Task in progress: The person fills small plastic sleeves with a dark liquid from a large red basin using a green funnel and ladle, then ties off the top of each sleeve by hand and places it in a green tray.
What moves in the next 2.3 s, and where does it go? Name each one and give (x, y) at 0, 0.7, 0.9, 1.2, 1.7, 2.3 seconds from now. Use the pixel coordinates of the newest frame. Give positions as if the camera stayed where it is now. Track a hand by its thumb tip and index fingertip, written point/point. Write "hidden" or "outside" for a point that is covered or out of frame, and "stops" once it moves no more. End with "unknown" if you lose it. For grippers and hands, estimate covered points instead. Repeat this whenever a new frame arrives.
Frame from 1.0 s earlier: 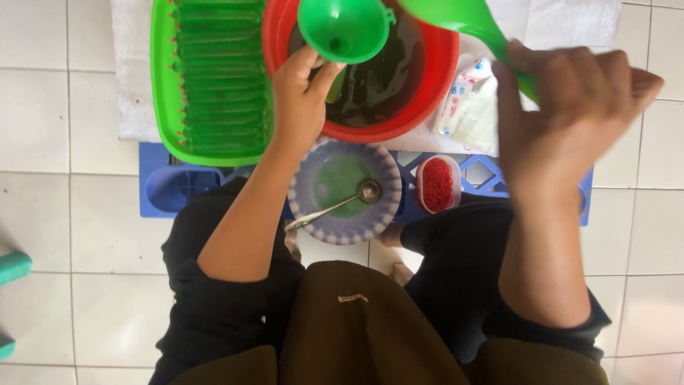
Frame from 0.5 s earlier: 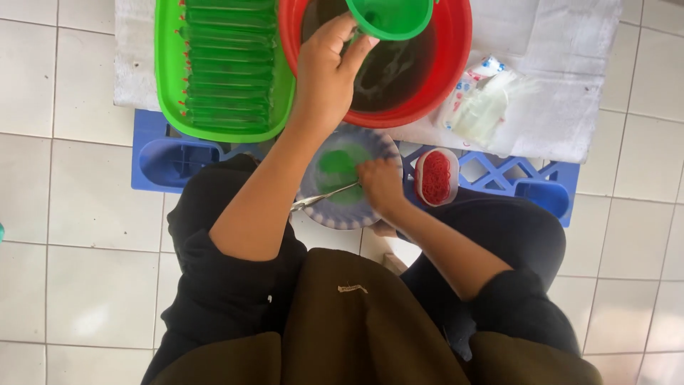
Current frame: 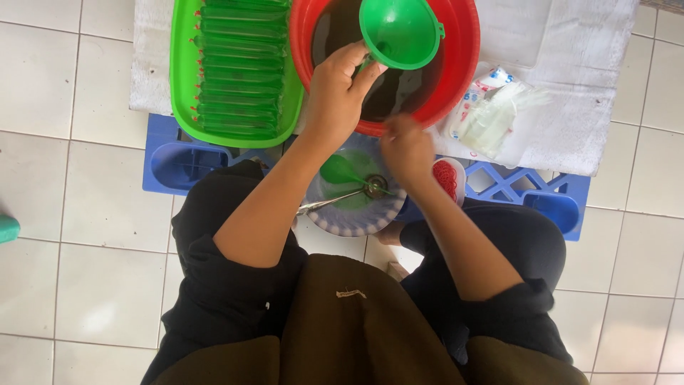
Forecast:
green funnel: (400, 32) (464, 94) (353, 166) (327, 182) (352, 182) (352, 182)
filled plastic sleeve: (364, 68) (395, 86) (391, 71) (382, 71) (403, 97) (414, 96)
left hand: (380, 63)/(391, 52) (396, 73)/(411, 66) (386, 64)/(401, 58) (381, 56)/(392, 46) (412, 82)/(417, 74) (421, 95)/(434, 71)
right hand: (394, 130)/(395, 135) (464, 116)/(467, 109) (373, 170)/(366, 169) (329, 176)/(328, 162) (409, 93)/(415, 81) (422, 86)/(427, 84)

